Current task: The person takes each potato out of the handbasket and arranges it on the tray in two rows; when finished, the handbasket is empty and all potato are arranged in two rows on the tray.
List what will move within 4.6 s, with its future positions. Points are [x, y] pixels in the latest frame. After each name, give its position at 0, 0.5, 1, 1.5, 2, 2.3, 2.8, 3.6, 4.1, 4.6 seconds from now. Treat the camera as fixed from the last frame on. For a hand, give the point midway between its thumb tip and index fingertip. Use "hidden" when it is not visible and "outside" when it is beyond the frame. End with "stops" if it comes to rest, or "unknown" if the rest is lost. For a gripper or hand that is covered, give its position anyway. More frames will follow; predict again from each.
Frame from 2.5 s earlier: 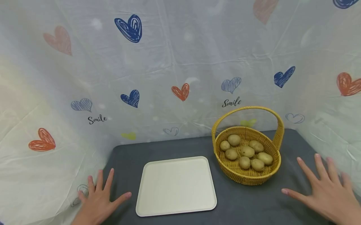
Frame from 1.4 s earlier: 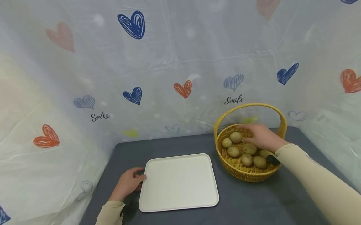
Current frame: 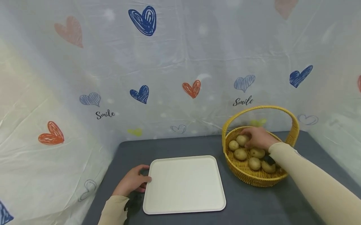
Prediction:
round tan potato: [243, 141] [243, 141] [245, 144] [232, 154] [188, 163] [170, 165] [160, 168] [158, 169] stops
right hand: [240, 140] [240, 140] [244, 143] [231, 154] [186, 164] [167, 166] [157, 168] [158, 168] [175, 166] [225, 163]

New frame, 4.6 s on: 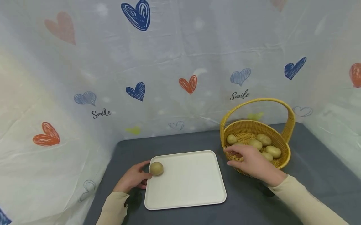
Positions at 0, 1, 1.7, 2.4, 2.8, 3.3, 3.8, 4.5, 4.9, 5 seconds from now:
potato with a dark spot: [255, 145] [255, 145] [255, 144] [255, 145] [254, 144] [242, 140] [224, 147] [180, 162] [176, 166] [176, 165]
right hand: [224, 157] [255, 144] [251, 142] [252, 144] [250, 142] [239, 140] [221, 146] [178, 162] [173, 166] [173, 166]

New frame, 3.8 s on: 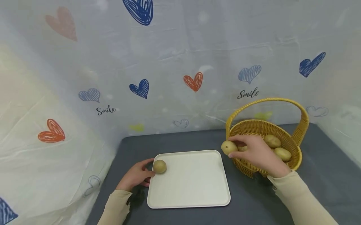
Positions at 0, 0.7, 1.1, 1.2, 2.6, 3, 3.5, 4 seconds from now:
potato with a dark spot: [230, 148] [184, 162] [179, 165] stops
right hand: [226, 148] [181, 162] [177, 165] stops

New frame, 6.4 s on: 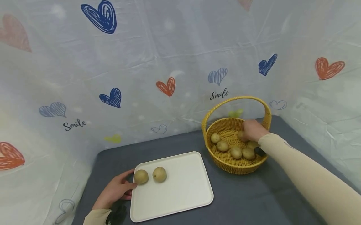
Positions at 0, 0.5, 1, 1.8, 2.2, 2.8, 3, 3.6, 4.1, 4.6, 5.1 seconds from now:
oval brownish potato: [244, 136] [241, 137] [226, 141] [183, 162] [178, 167] [176, 169] stops
right hand: [244, 136] [241, 137] [223, 141] [180, 163] [175, 167] [173, 169] [173, 169] [171, 169] [171, 169] [171, 168] [174, 164]

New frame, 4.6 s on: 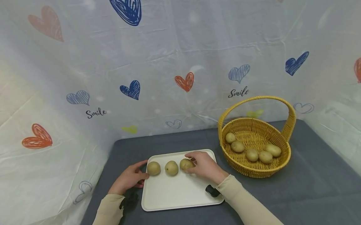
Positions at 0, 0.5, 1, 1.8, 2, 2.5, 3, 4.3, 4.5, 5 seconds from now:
long pale yellow potato: [273, 150] [273, 150] [273, 150] [273, 150] [272, 150] [272, 150] [273, 147] [207, 160] [205, 162] [205, 163]
right hand: [184, 164] [188, 160] [239, 155] [267, 146] [267, 148] [268, 150] [267, 147] [203, 159] stops

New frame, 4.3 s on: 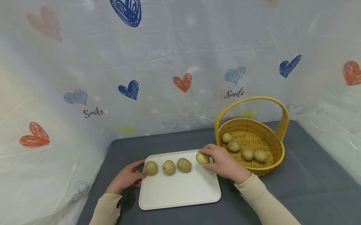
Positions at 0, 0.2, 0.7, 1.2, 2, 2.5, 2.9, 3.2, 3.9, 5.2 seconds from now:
right hand: [200, 159] [198, 160] [199, 160] [197, 162] [197, 162] [196, 161] [196, 160] [200, 159] [253, 152] [257, 154]

